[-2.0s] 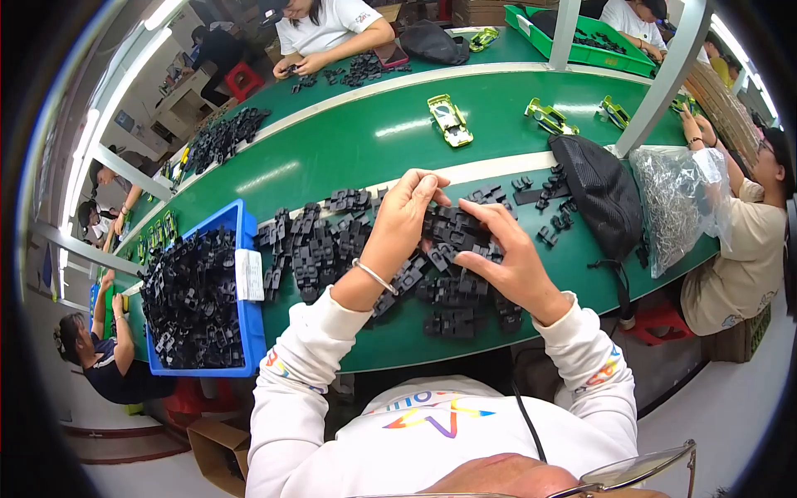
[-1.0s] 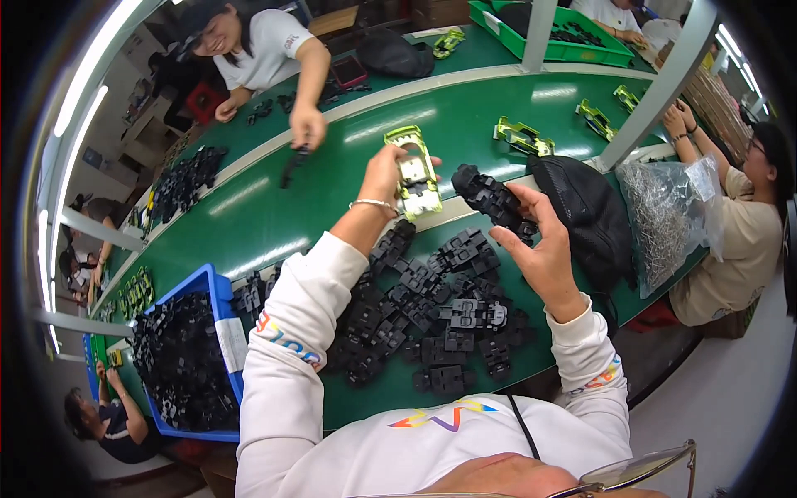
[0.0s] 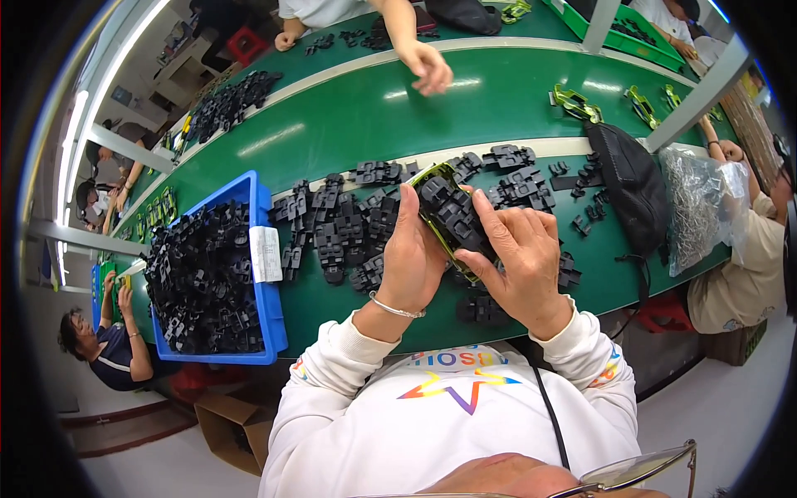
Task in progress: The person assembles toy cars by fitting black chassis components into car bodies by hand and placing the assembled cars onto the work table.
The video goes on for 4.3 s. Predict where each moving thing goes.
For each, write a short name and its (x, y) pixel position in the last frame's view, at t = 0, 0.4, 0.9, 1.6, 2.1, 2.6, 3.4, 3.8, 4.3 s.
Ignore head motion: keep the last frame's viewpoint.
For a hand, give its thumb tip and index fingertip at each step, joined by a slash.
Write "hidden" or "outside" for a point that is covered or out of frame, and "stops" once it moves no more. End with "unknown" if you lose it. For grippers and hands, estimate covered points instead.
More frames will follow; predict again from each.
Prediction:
lime green toy car body: (451, 222) (410, 209) (417, 217) (419, 219) (429, 233) (448, 253) (456, 243) (440, 226) (426, 217)
black toy car chassis: (456, 217) (416, 209) (421, 212) (424, 215) (432, 228) (450, 247) (457, 238) (441, 220) (430, 213)
left hand: (398, 185)/(454, 178) (363, 192)/(421, 179) (419, 216)/(419, 184) (426, 217)/(424, 193) (433, 233)/(406, 181) (446, 246)/(417, 198) (459, 231)/(441, 194) (421, 202)/(443, 189) (393, 191)/(430, 180)
right hand: (462, 255)/(481, 195) (432, 253)/(432, 190) (449, 246)/(437, 194) (454, 242)/(435, 195) (440, 196)/(441, 163) (430, 212)/(434, 218) (444, 203)/(445, 208) (446, 202)/(453, 165) (455, 256)/(428, 205)

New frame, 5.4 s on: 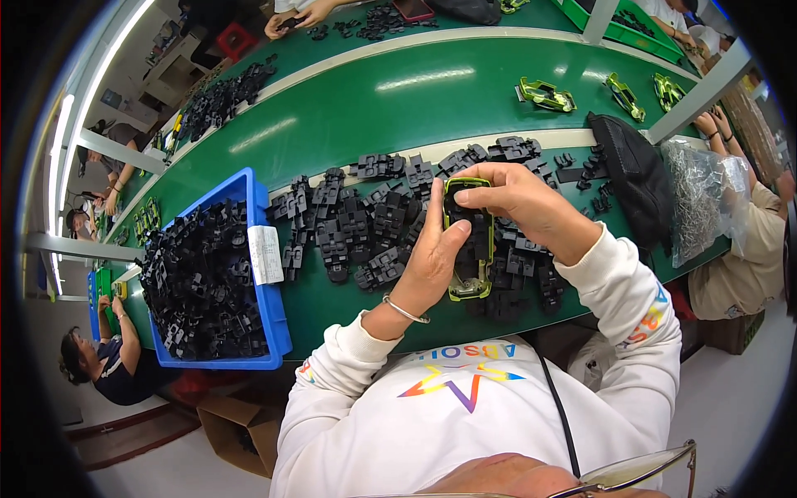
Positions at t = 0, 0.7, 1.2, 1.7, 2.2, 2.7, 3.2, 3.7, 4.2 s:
lime green toy car body: (470, 238) (468, 239) (479, 253) (473, 221) (437, 175) (338, 98) (337, 103) (302, 106) (302, 106)
black toy car chassis: (470, 232) (469, 232) (480, 245) (475, 214) (438, 170) (338, 97) (336, 102) (301, 105) (301, 105)
lime green toy car body: (545, 96) (545, 96) (545, 96) (545, 96) (545, 96) (545, 96) (512, 82) (427, 65) (335, 197)
left hand: (460, 224)/(439, 182) (468, 223)/(456, 187) (484, 238)/(463, 194) (469, 205)/(470, 184) (434, 165)/(433, 150) (336, 89)/(333, 93) (336, 96)/(327, 104) (412, 104)/(406, 98) (303, 189)/(342, 171)
right hand: (459, 198)/(448, 189) (465, 195)/(462, 196) (476, 209)/(472, 208) (478, 172)/(466, 173) (524, 173)/(506, 165) (556, 147)/(547, 140) (544, 120)/(543, 90) (466, 121)/(477, 92) (531, 154)/(527, 125)

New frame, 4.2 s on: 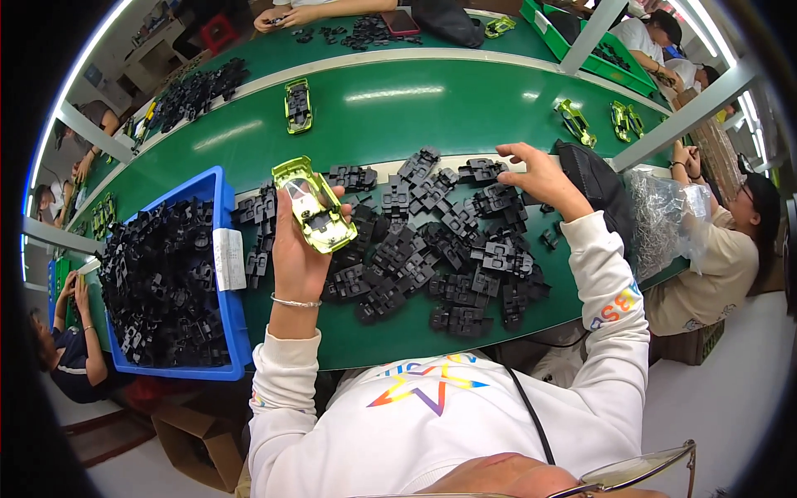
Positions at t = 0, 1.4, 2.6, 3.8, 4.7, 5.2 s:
lime green toy car body: (314, 204) (346, 209) (363, 230) (376, 233) (311, 112) (305, 101)
black toy car chassis: (483, 171) (393, 178) (364, 220) (371, 224) (311, 109) (306, 98)
left hand: (277, 193)/(317, 178) (302, 198)/(348, 174) (317, 219)/(362, 191) (371, 228)/(368, 196) (310, 97)/(294, 97) (303, 90)/(289, 89)
right hand: (500, 175)/(498, 147) (411, 210)/(412, 158) (382, 260)/(383, 199) (404, 255)/(386, 200) (474, 188)/(466, 173) (464, 170)/(463, 158)

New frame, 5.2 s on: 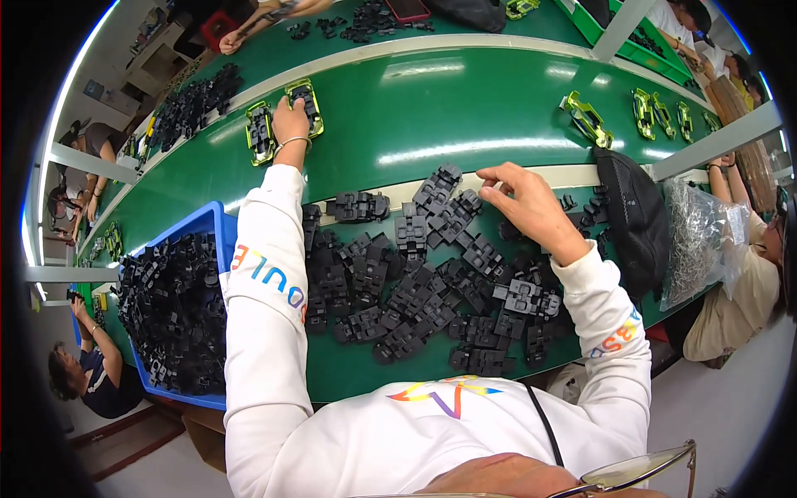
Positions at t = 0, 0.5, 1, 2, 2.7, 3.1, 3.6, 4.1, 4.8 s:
lime green toy car body: (304, 108) (278, 120) stops
black toy car chassis: (304, 106) (279, 119) (249, 138) stops
lime green toy car body: (585, 120) (570, 113) (601, 111) (405, 397) (414, 331) (407, 305) (350, 331) (359, 345) (374, 325)
black toy car chassis: hidden hidden (498, 203) (498, 203) (514, 183) (511, 180) (368, 294) (366, 315) (375, 308)
left hand: (300, 97)/(284, 96) (307, 136)/(322, 84) unknown
right hand: (487, 193)/(485, 175) (566, 129)/(588, 106) (584, 111)/(601, 100) (422, 331)/(420, 278) (531, 177)/(513, 168) (505, 206)/(525, 170) (402, 328)/(387, 271) (399, 336)/(388, 288) (406, 330)/(394, 291)

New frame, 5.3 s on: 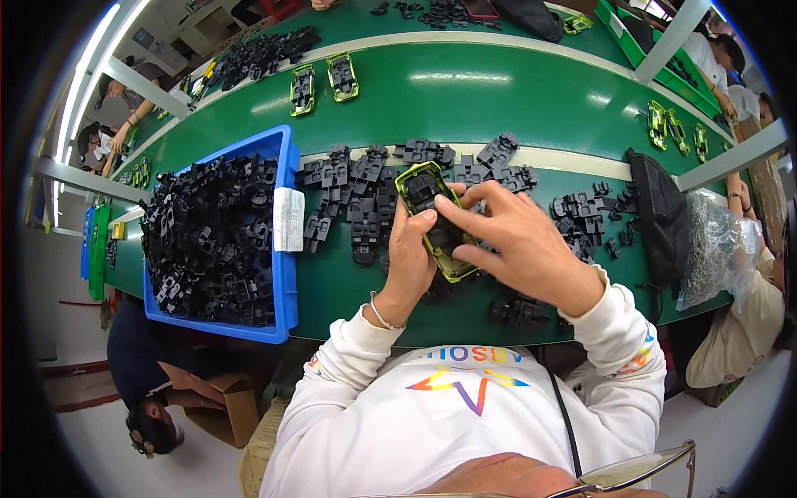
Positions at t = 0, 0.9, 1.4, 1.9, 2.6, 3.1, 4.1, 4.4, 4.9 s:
lime green toy car body: (438, 222) (441, 154) (360, 85) (367, 74) (349, 73) stops
black toy car chassis: (436, 215) (445, 147) (361, 82) (366, 72) (349, 72) stops
lime green toy car body: (658, 126) (658, 126) (649, 113) (646, 117) (450, 165) (417, 190) (416, 188) (429, 198) (441, 198)
black toy car chassis: hidden (549, 159) (549, 159) (549, 159) (549, 159) (549, 159) (540, 141) (445, 192) (441, 191)
left hand: (436, 215)/(436, 176) (437, 152)/(443, 147) (364, 79)/(358, 78) (363, 74)/(347, 69) (466, 163)/(473, 152) (393, 183)/(421, 171) (390, 177)/(425, 156) (395, 188)/(431, 166) (399, 193)/(436, 176)
right hand: (466, 256)/(452, 206) (464, 177)/(459, 155) (627, 129)/(640, 125) (640, 130)/(652, 137) (503, 202)/(497, 145) (563, 183)/(573, 164) (545, 168)/(554, 136) (454, 228)/(459, 171) (452, 232)/(455, 173)

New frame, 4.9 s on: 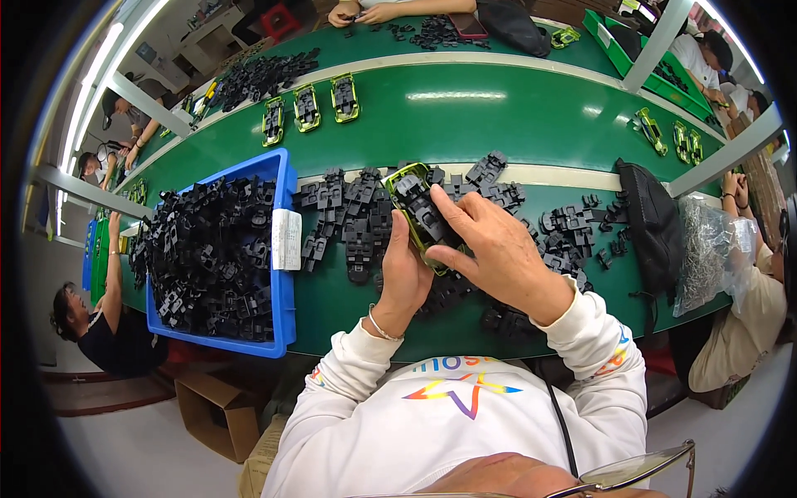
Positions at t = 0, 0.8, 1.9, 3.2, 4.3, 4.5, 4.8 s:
lime green toy car body: (423, 218) (426, 217) (431, 230) (434, 225) (440, 239) (445, 243) (450, 242)
black toy car chassis: (427, 212) (427, 207) (429, 223) (432, 220) (442, 235) (446, 238) (452, 237)
left hand: (389, 214)/(425, 196) (392, 211)/(428, 193) (430, 235)/(431, 199) (392, 211)/(443, 198) (404, 217)/(444, 207) (410, 218)/(444, 205) (420, 221)/(446, 197)
right hand: (439, 250)/(440, 194) (438, 248)/(443, 192) (459, 224)/(455, 184) (449, 270)/(442, 202) (458, 279)/(442, 202) (462, 280)/(444, 200) (463, 280)/(450, 199)

